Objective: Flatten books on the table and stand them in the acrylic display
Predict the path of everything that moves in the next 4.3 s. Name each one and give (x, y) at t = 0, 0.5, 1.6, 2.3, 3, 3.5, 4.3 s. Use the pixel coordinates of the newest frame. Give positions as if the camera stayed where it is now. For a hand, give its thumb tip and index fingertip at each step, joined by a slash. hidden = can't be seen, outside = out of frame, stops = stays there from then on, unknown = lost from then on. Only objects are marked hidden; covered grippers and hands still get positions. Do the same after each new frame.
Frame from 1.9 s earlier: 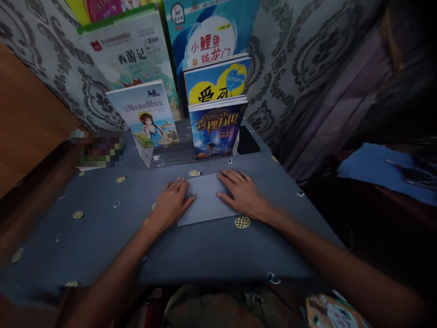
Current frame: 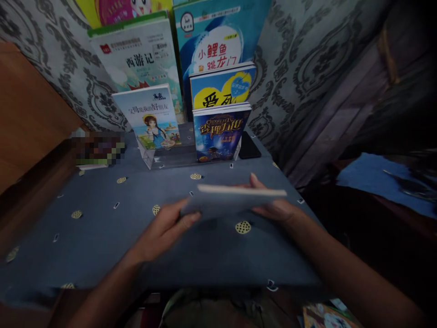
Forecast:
plain gray notebook: (231, 200) (209, 205) (213, 210) (212, 210) stops
left hand: (199, 212)/(208, 211) (192, 195)/(189, 185) (192, 193)/(194, 189) (193, 195)/(196, 185) (231, 241)/(246, 236) (189, 230)/(198, 209) (226, 243)/(222, 205)
right hand: (245, 172)/(216, 198) (223, 197)/(215, 182) (195, 199)/(185, 184) (221, 186)/(212, 177) (222, 187)/(213, 178) (221, 188)/(213, 181) (221, 188)/(212, 182)

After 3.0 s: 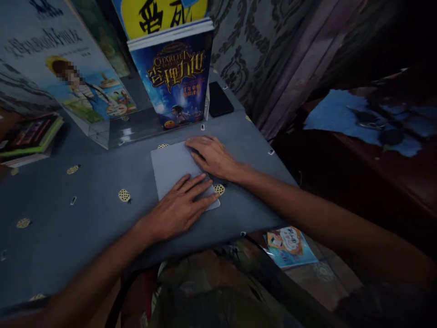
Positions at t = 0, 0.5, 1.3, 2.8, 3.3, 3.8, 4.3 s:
left hand: (205, 207)/(220, 199) (162, 207)/(168, 184) (201, 211)/(194, 173) (161, 161)/(161, 151) (146, 153)/(143, 145) (163, 161)/(165, 150) (156, 157)/(153, 147)
right hand: (193, 153)/(183, 146) (192, 155)/(183, 149) (192, 156)/(183, 150) (185, 165)/(183, 149) (185, 165)/(182, 149) (186, 165)/(182, 149) (189, 155)/(189, 129)

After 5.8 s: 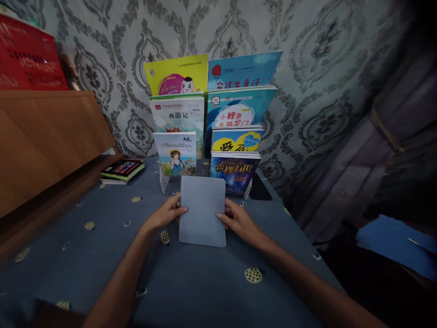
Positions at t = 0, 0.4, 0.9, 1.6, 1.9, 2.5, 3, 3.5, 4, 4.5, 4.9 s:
plain gray notebook: (203, 211) (191, 192) (184, 176) (176, 147) (177, 151) (178, 151) (178, 150) (178, 154) stops
left hand: (191, 210)/(193, 197) (181, 193)/(180, 186) (172, 177)/(172, 174) (162, 152)/(162, 146) (162, 155)/(162, 148) (164, 155)/(165, 149) (164, 156)/(165, 153) stops
right hand: (215, 214)/(212, 206) (204, 194)/(204, 193) (200, 180)/(202, 184) (195, 154)/(189, 151) (195, 157)/(189, 154) (193, 158)/(199, 136) (190, 162)/(200, 139) (190, 164)/(196, 148) (190, 165)/(194, 153) stops

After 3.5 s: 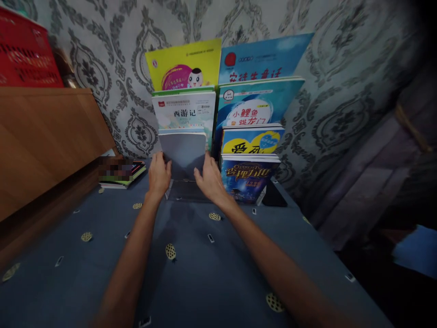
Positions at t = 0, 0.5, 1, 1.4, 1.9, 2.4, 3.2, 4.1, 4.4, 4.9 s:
left hand: (168, 161)/(168, 157) (168, 161)/(165, 154) (167, 161)/(165, 154) (167, 160)/(166, 155) (168, 160)/(167, 156) (168, 158)/(165, 149) (167, 161)/(183, 142) (160, 154)/(163, 142) (162, 155)/(165, 144) (163, 153)/(166, 147)
right hand: (197, 167)/(203, 150) (196, 168)/(200, 155) (196, 169)/(200, 154) (198, 169)/(201, 155) (199, 168)/(201, 155) (198, 168)/(202, 155) (219, 145)/(212, 127) (191, 162)/(187, 151) (188, 162)/(187, 151) (188, 163)/(188, 155)

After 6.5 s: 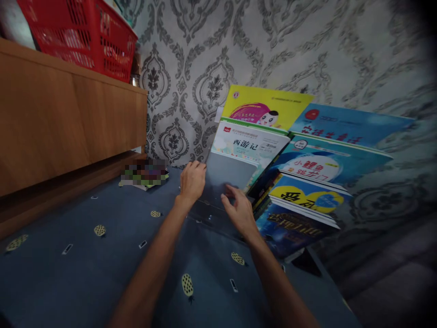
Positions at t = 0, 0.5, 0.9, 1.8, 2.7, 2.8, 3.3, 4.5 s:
left hand: (204, 168)/(207, 171) (204, 169)/(207, 167) (205, 170)/(208, 165) (203, 179)/(209, 168) (157, 180)/(154, 179) (158, 180)/(153, 179) (151, 178)/(151, 176) (143, 184)/(147, 178)
right hand: (222, 194)/(222, 185) (223, 194)/(221, 186) (223, 195)/(221, 189) (222, 200)/(220, 201) (176, 235)/(174, 239) stops

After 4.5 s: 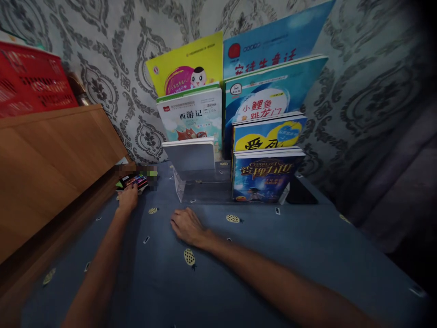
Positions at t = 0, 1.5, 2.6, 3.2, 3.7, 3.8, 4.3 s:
black book with colorful cover: (133, 183) (146, 220) (172, 247) (206, 258) (235, 263) (240, 265) (239, 261)
left hand: (134, 193)/(137, 186) (135, 210)/(133, 206) (168, 223)/(169, 212) (199, 227)/(200, 214) (222, 229)/(222, 215) (224, 229)/(224, 215) (209, 222)/(214, 209)
right hand: (172, 221)/(174, 226) (178, 229)/(174, 229) (202, 225)/(192, 216) (228, 226)/(216, 214) (249, 225)/(236, 214) (248, 226)/(235, 218) (246, 228)/(235, 223)

